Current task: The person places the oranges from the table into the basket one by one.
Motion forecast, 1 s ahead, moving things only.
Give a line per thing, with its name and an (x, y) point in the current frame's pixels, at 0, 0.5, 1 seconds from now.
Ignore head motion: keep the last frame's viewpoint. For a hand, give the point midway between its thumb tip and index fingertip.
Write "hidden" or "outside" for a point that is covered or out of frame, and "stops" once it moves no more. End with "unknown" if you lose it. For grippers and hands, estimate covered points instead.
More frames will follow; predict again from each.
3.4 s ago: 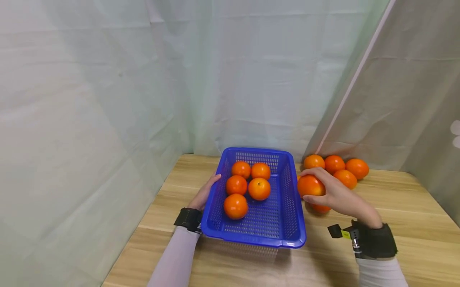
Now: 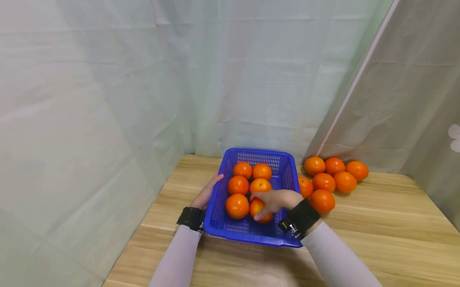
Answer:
right hand: (245, 210) (251, 205) (256, 194)

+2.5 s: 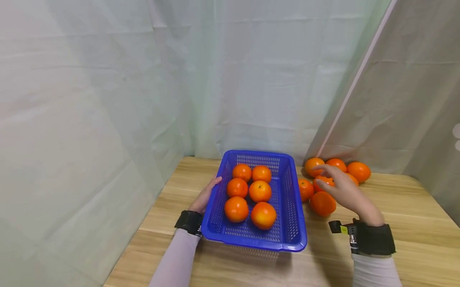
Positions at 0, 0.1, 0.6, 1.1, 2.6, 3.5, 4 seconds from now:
orange: (323, 204) (323, 204) (323, 204) (322, 204) (322, 204) (304, 180) (281, 169)
right hand: (308, 176) (310, 177) (312, 190) (310, 199) (308, 205) (289, 178) (265, 169)

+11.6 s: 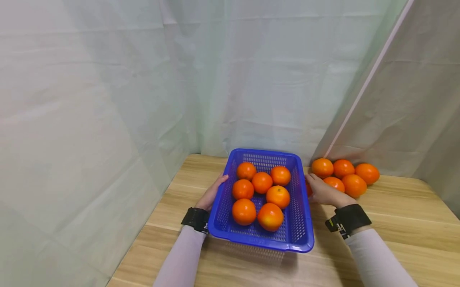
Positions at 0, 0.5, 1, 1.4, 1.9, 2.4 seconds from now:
orange: (310, 189) (310, 188) (309, 186) (316, 181) (315, 172) (297, 173)
right hand: (294, 189) (291, 190) (297, 186) (306, 182) (302, 172) (280, 174)

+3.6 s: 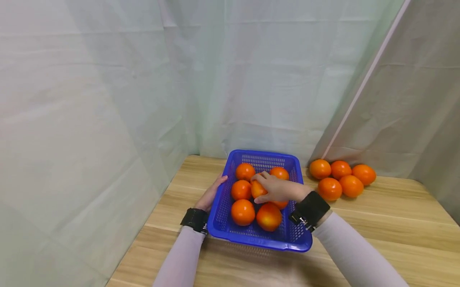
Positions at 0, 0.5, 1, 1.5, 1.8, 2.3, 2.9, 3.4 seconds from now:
orange: (261, 190) (257, 198) (258, 205) (258, 206) (257, 207) (255, 209) stops
right hand: (245, 192) (243, 198) (245, 204) (245, 206) (245, 206) (246, 206) (248, 199) (252, 194)

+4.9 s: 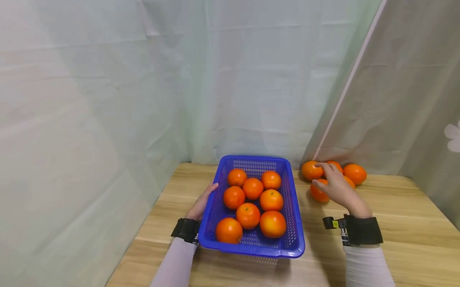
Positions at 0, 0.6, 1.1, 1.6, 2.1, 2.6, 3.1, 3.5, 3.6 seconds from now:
orange: (321, 191) (321, 191) (319, 190) (318, 190) (318, 189) (313, 182) (310, 177) (302, 171) (298, 169)
right hand: (307, 174) (309, 183) (306, 187) (302, 190) (302, 189) (299, 179) (296, 173) (287, 167) (283, 166)

